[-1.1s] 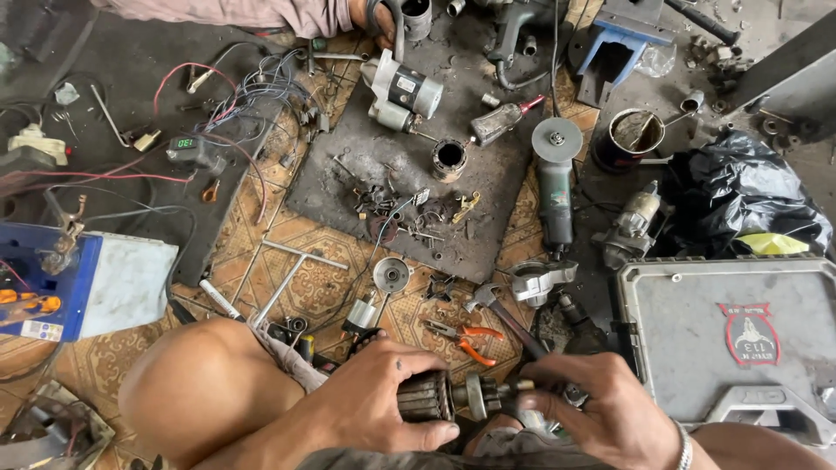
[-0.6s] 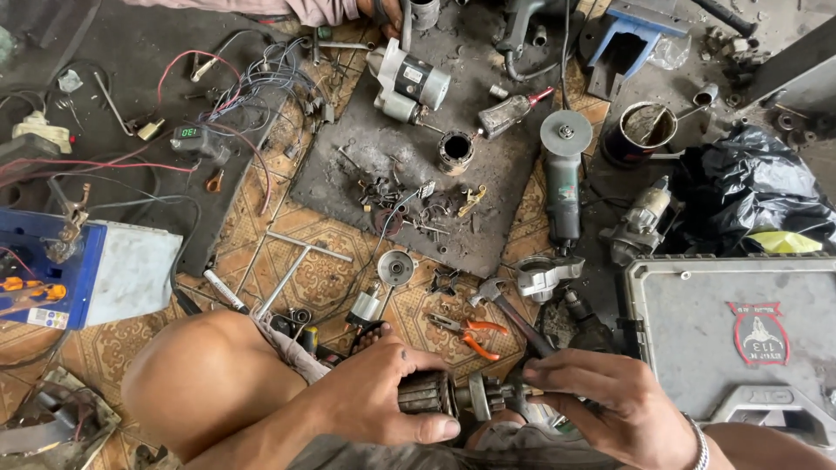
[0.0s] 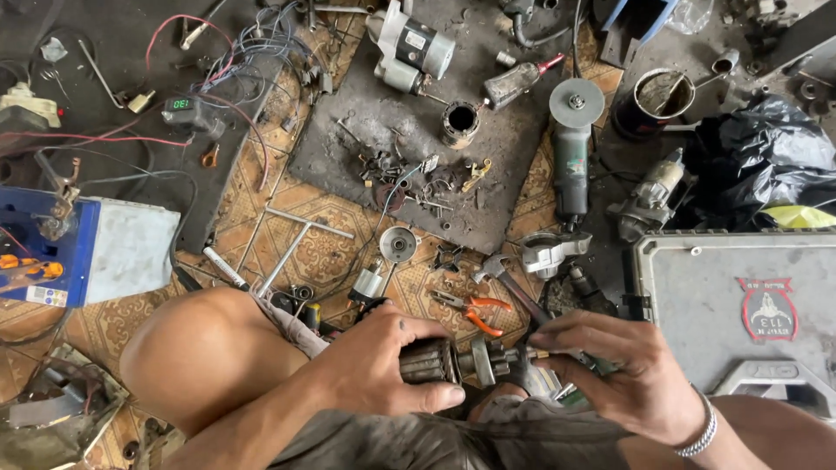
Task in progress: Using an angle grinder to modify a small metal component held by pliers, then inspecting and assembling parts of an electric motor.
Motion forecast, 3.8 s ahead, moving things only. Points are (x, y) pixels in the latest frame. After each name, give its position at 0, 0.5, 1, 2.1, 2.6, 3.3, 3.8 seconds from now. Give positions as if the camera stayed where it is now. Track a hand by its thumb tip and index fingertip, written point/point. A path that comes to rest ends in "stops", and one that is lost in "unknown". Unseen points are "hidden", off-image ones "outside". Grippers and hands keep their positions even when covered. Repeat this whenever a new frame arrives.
starter motor armature with pinion gear: (451, 362) (453, 356) (454, 348) (451, 369) (457, 363) (458, 392) (458, 404)
left hand: (448, 403)/(442, 339) (454, 396)/(449, 332) (453, 392)/(449, 335) (450, 411)/(453, 350) (450, 406)/(463, 348) (435, 424)/(474, 366) (432, 438)/(469, 389)
right hand: (543, 375)/(537, 352) (535, 360)/(540, 360) (537, 356)/(541, 346) (529, 368)/(551, 381) (537, 383)/(545, 361) (524, 444)/(519, 412) (528, 461)/(519, 433)

